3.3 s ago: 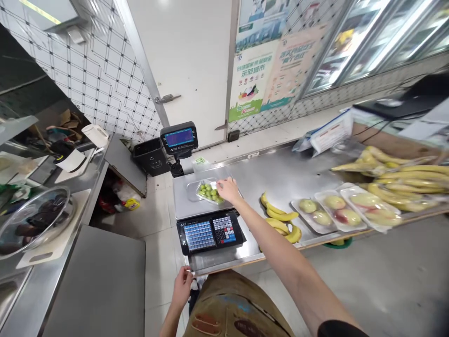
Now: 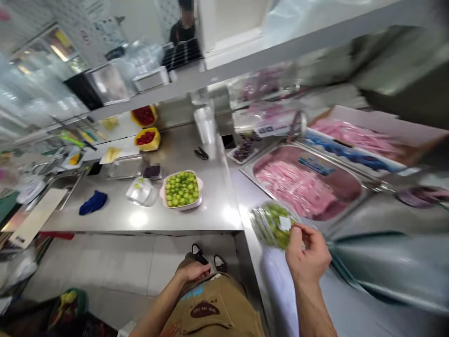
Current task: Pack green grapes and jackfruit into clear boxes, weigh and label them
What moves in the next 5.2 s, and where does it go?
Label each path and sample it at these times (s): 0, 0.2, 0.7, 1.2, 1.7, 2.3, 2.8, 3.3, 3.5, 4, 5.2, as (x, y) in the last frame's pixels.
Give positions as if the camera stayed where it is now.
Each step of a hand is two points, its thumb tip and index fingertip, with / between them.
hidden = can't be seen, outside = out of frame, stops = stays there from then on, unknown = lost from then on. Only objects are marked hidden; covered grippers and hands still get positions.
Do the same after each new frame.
clear plastic fruit box: (141, 190) (141, 190) (141, 190) (143, 191) (143, 189) (133, 187) (155, 206) stops
handful of green fruit: hidden hidden hidden (174, 185) (174, 182) (175, 185) (143, 200) (142, 200) (142, 200) (142, 200) hidden
left hand: (211, 264)/(206, 276) (196, 251)/(195, 259) (132, 197)/(135, 197) (140, 186)/(140, 183) (134, 186)/(133, 185) (125, 186)/(125, 188) (148, 205)/(147, 206) (149, 206)/(148, 204) (150, 205)/(153, 201) (155, 208)/(157, 205) (145, 206)/(146, 205)
right hand: (292, 225)/(289, 223) (229, 206)/(229, 204) (170, 196)/(170, 187) (168, 193)/(169, 186) (171, 191)/(172, 182) (172, 188)/(175, 183) (143, 206)/(145, 200) (167, 191)/(172, 183) (175, 196)/(179, 184) (174, 193)/(179, 187) (154, 196)/(156, 192)

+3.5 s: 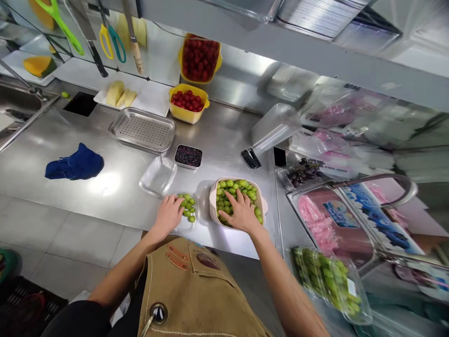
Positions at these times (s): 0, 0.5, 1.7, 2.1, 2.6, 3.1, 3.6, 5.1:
single green fruit: hidden hidden hidden hidden (199, 220) outside hidden hidden
left hand: (180, 208)/(183, 201) (186, 213)/(187, 209) (174, 207)/(173, 204) (174, 211)/(174, 200) (195, 218)/(194, 218) (191, 217)/(190, 217) (182, 212)/(181, 210) (170, 207)/(172, 207)
right hand: (221, 209)/(225, 193) (219, 204)/(223, 195) (207, 210)/(203, 200) (234, 213)/(234, 207) (210, 233)/(209, 216) outside (246, 224)/(249, 213) (203, 208)/(201, 199)

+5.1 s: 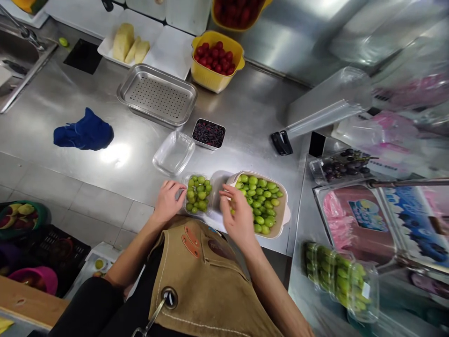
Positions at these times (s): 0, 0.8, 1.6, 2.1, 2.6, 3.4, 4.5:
clear plastic fruit box: (199, 194) (198, 194) (160, 247) outside outside hidden hidden
left hand: (185, 190)/(186, 189) (190, 195)/(186, 188) (148, 260)/(143, 240) outside outside unknown
right hand: (223, 197)/(221, 186) (252, 198)/(249, 195) (165, 248)/(163, 245) (98, 325)/(113, 303) outside outside outside

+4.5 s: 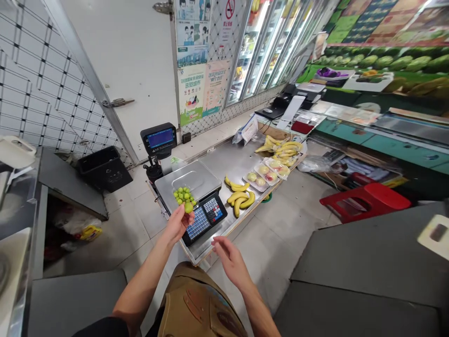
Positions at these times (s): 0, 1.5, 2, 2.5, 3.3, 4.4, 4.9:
clear plastic fruit box: (184, 198) hidden outside outside outside (230, 312) (204, 220)
clear plastic lid: hidden hidden hidden hidden hidden (230, 310) (204, 218)

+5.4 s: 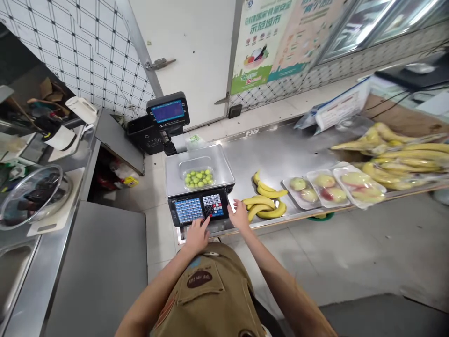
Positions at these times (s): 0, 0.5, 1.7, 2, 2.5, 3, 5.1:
clear plastic fruit box: (197, 175) (197, 175) (197, 175) (197, 175) (197, 175) (198, 176) outside
clear plastic lid: (197, 172) (197, 172) (197, 172) (197, 172) (197, 172) (197, 174) outside
white price label: hidden hidden hidden (232, 197) (199, 177) (197, 180) hidden
left hand: (206, 231)/(208, 218) (209, 226)/(210, 214) (200, 235)/(202, 230) (200, 235)/(202, 230) (199, 229)/(201, 225) (198, 193)/(199, 184) (137, 332)/(115, 330)
right hand: (228, 205)/(231, 200) (220, 211)/(226, 206) (227, 195)/(225, 190) (230, 196)/(229, 193) (203, 180)/(204, 181) (200, 182)/(200, 183) unknown

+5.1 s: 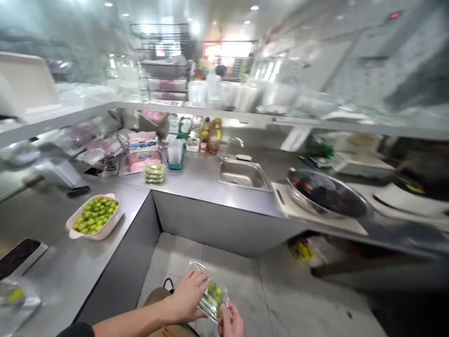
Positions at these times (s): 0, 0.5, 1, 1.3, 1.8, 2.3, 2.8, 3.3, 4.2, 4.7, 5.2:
clear plastic fruit box: (209, 293) (173, 182) (154, 172) hidden hidden hidden hidden hidden hidden hidden hidden
clear plastic fruit box: (15, 301) (15, 301) (11, 300) (12, 300) (3, 293) (77, 257) (84, 261) (81, 258) (81, 259) (82, 255) (83, 260)
clear plastic lid: (210, 291) (172, 181) (153, 172) hidden hidden hidden hidden hidden hidden hidden hidden
single green fruit: (15, 296) (15, 296) (15, 296) (18, 288) (9, 272) (69, 259) (68, 259) (68, 259) hidden hidden hidden
handful of green fruit: hidden hidden hidden hidden (93, 224) (99, 220) (99, 218) (71, 257) (82, 258) (82, 258) hidden
handful of green fruit: hidden hidden hidden hidden hidden hidden hidden hidden (86, 219) (86, 215) (56, 263)
left hand: (211, 319)/(214, 282) (127, 230)/(129, 226) (32, 277)/outside (35, 277)/outside (28, 270)/outside (86, 248)/(53, 267) (73, 272)/(73, 274) (81, 263)/(77, 271) (81, 266)/(77, 274) stops

